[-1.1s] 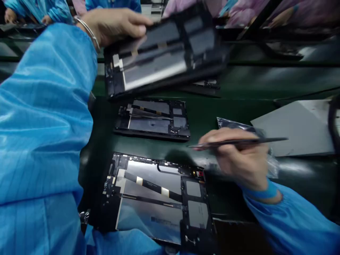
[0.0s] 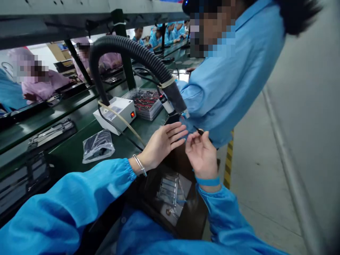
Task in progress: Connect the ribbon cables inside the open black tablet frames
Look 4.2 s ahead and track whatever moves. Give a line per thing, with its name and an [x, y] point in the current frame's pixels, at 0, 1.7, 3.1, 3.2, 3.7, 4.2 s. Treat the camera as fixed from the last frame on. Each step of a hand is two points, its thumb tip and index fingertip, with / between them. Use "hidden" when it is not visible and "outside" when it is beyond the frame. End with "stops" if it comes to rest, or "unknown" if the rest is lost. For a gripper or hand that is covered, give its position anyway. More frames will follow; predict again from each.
black tweezers: [199, 131] [31, 214] [30, 219] [30, 219] [28, 220] [30, 216]
left hand: [170, 125]/[182, 124] outside/[17, 248] outside outside outside outside/[24, 245]
right hand: [207, 131]/[200, 133] [12, 225]/[25, 216] [23, 234]/[33, 232] [23, 235]/[32, 233] [18, 235]/[32, 230] [21, 227]/[30, 229]

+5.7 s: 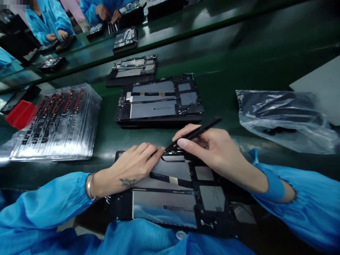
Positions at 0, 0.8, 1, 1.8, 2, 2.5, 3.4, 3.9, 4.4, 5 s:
open black tablet frame: [170, 191] [165, 175] [161, 168] hidden [217, 130] [184, 154] [147, 179] [164, 183] [157, 185] [155, 75]
black tweezers: [194, 133] [243, 137] [267, 199] hidden hidden [253, 165] [203, 207] [183, 224] [174, 215] [326, 192]
left hand: [152, 158]/[163, 149] [166, 138]/[156, 143] [162, 133]/[153, 137] unknown
right hand: [176, 138]/[175, 145] [198, 135]/[183, 129] [206, 171]/[186, 173] [286, 139]/[304, 124] [245, 159]/[225, 134] [205, 147]/[201, 137] unknown

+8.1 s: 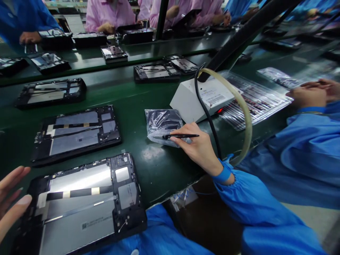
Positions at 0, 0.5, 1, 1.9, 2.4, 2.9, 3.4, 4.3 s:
open black tablet frame: [82, 205] [82, 205] [82, 205] [82, 205] [100, 208] [96, 228] stops
black tweezers: [182, 136] [179, 137] [264, 168] outside [220, 180] [98, 165] [99, 168] [97, 170]
right hand: [171, 137]/[170, 135] [169, 138]/[168, 135] [230, 162]/[228, 158] outside unknown

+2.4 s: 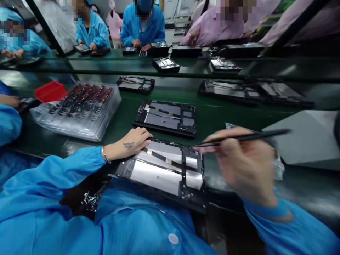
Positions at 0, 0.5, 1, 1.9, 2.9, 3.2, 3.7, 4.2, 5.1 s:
open black tablet frame: [162, 169] [160, 179] stops
black tweezers: outside [182, 138] stops
left hand: [149, 140]/[151, 137] [147, 147]/[149, 147] stops

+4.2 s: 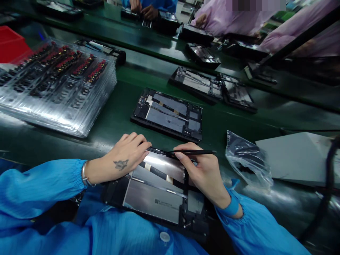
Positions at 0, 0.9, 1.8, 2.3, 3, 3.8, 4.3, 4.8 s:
open black tablet frame: [157, 190] [157, 190] [157, 188] [153, 183] stops
black tweezers: [191, 152] [190, 150] [199, 144] [208, 148] [216, 150] [190, 139] [179, 156] [163, 182]
thin black ribbon cable: hidden hidden hidden hidden hidden [165, 143] [161, 158] [144, 180]
left hand: [147, 152]/[148, 148] [147, 152]/[148, 148] [143, 151]/[148, 147] [79, 53]/[84, 58] [83, 46]/[83, 47] [160, 178]/[164, 171] [153, 149]/[146, 151] [52, 181]/[55, 186]
right hand: [177, 151]/[174, 153] [177, 150]/[174, 152] [184, 145]/[180, 146] [186, 147]/[183, 138] [202, 143]/[185, 146] [166, 143]/[161, 144] [162, 151]/[154, 155] [148, 181]/[146, 183]

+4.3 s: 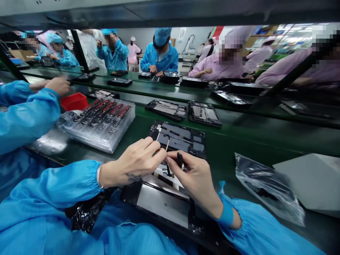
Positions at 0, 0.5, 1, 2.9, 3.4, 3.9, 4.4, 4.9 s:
black tweezers: [181, 161] [170, 181] [167, 169] hidden hidden [180, 165] [193, 151] [197, 164]
thin black ribbon cable: [168, 161] [157, 180] [156, 174] hidden hidden [156, 175] [170, 148] [174, 156]
left hand: [162, 153]/[158, 156] [100, 172]/[98, 177] [75, 188]/[73, 194] [93, 154]/[96, 153] [79, 175]/[84, 172] [102, 174]/[106, 166] [167, 152]/[163, 156] [164, 156]/[169, 154]
right hand: [168, 157]/[163, 161] [160, 181]/[158, 183] [154, 175]/[157, 179] unknown

